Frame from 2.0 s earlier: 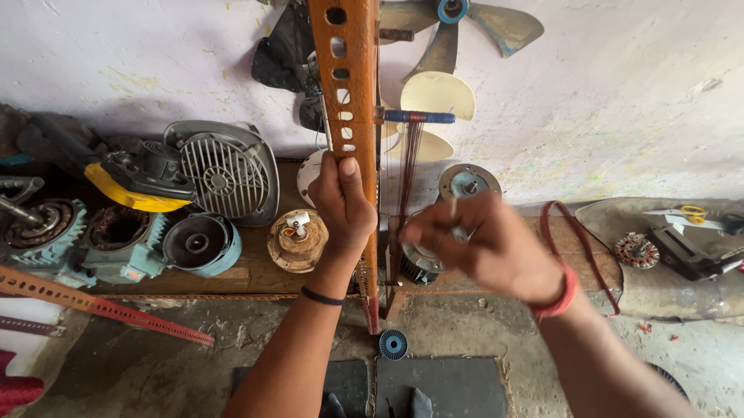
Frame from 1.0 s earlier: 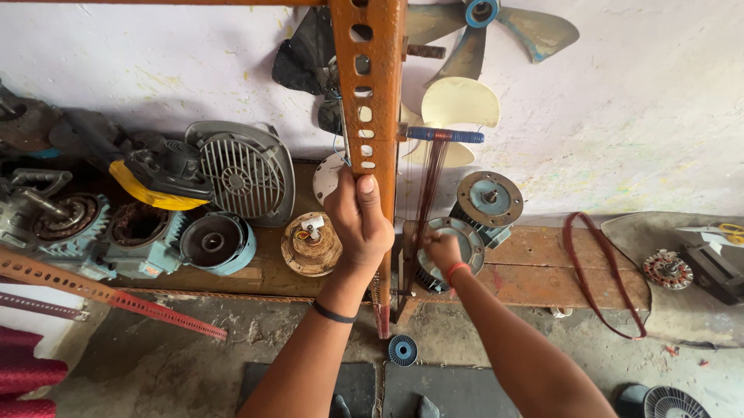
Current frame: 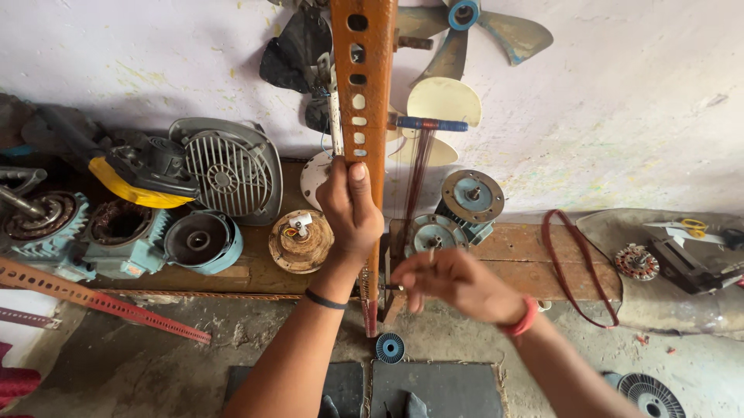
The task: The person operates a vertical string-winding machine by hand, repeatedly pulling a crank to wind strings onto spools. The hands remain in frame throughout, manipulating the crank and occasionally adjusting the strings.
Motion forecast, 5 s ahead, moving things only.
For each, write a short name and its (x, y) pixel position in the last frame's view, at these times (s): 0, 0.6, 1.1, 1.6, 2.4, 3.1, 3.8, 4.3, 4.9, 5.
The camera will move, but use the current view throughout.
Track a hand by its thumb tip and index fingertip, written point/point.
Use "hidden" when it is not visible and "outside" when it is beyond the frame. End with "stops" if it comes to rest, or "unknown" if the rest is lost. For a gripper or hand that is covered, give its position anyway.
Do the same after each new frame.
left hand: (356, 165)/(364, 172) (357, 172)/(366, 177) (354, 170)/(362, 177) (359, 167)/(365, 175) (362, 174)/(370, 178) (400, 351)/(400, 335) (448, 376)/(453, 346) (443, 365)/(444, 344) (414, 367)/(419, 351) (415, 376)/(420, 359)
right hand: (412, 280)/(397, 283) (432, 102)/(430, 103) (411, 230)/(409, 232) (415, 263)/(410, 261) (391, 328)/(391, 320) (407, 352)/(393, 319) (468, 157)/(467, 190) (430, 147)/(427, 145) (403, 279)/(405, 283) (402, 288)/(401, 293)

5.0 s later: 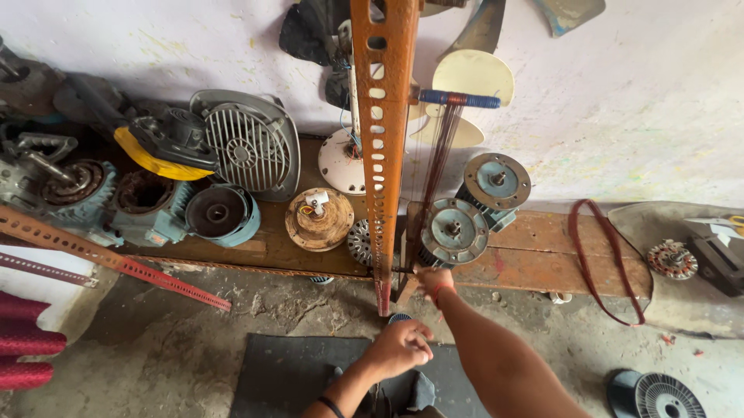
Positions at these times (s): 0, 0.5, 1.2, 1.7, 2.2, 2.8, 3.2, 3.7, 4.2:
thin copper winding wire: (437, 165) (440, 141) (438, 160) (430, 162) (434, 164) (431, 162) (435, 164) (437, 160) (441, 164)
left hand: (423, 357)/(429, 340) (417, 323)/(418, 312) (437, 304)/(436, 296) (430, 310)/(433, 299) (422, 328)/(425, 318) (430, 328)/(433, 320) (439, 331)/(441, 322) (427, 331)/(429, 321) (421, 343)/(426, 332)
right hand: (414, 267)/(412, 272) (411, 282)/(402, 278) (481, 95)/(489, 112) (430, 172)/(423, 172) (411, 262)/(416, 270) (431, 246)/(425, 261) (477, 136)/(480, 145) (427, 178)/(426, 189) (415, 265)/(415, 275)

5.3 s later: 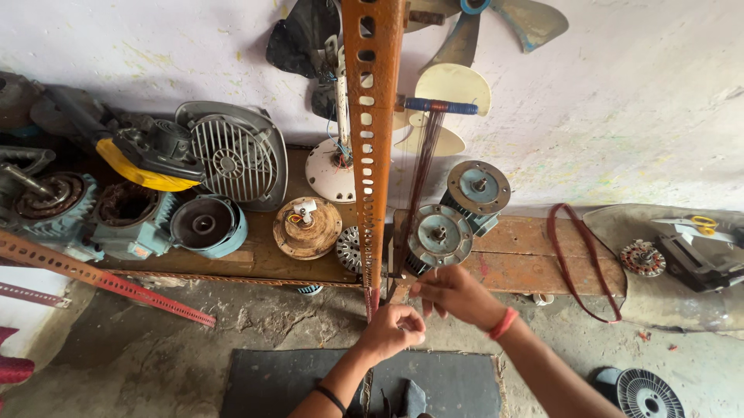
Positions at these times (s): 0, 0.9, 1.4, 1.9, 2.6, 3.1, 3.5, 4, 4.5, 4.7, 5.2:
thin copper winding wire: (423, 168) (423, 170) (424, 169) (416, 163) (423, 170) (434, 167) (433, 166) (426, 170) (427, 174) (427, 171) (434, 179)
left hand: (422, 339)/(420, 334) (422, 333)/(422, 324) (407, 319)/(408, 308) (358, 161)/(364, 154) (368, 139)/(380, 135) (373, 132)/(386, 141) (372, 133)/(382, 143) (368, 138)/(378, 146) (370, 139)/(381, 146) (369, 141)/(378, 151) (368, 138)/(380, 154)
right hand: (415, 288)/(414, 298) (426, 154)/(422, 158) (404, 265)/(408, 273) (402, 268)/(409, 278) (392, 332)/(390, 339) (455, 246)/(450, 251) (473, 83)/(465, 82) (407, 235)/(412, 246) (389, 306)/(387, 311) (397, 309)/(393, 313) (465, 170)/(463, 174)

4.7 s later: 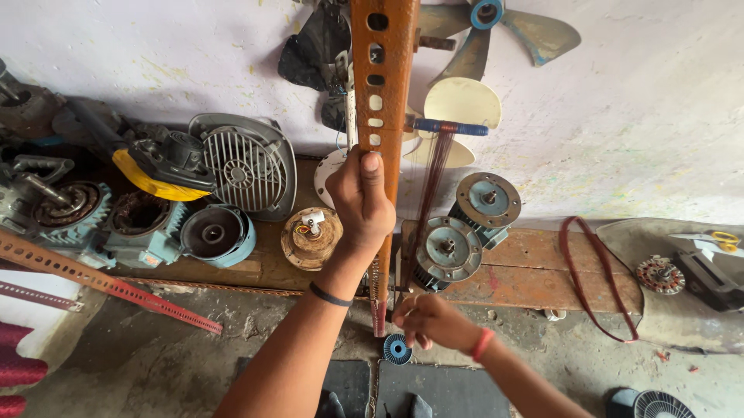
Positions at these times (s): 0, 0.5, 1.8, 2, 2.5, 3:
right hand: (402, 322)/(398, 326) (463, 184)/(462, 188) (410, 312)/(404, 314) (436, 295)/(428, 300) (450, 95)/(451, 91) (418, 263)/(417, 273)

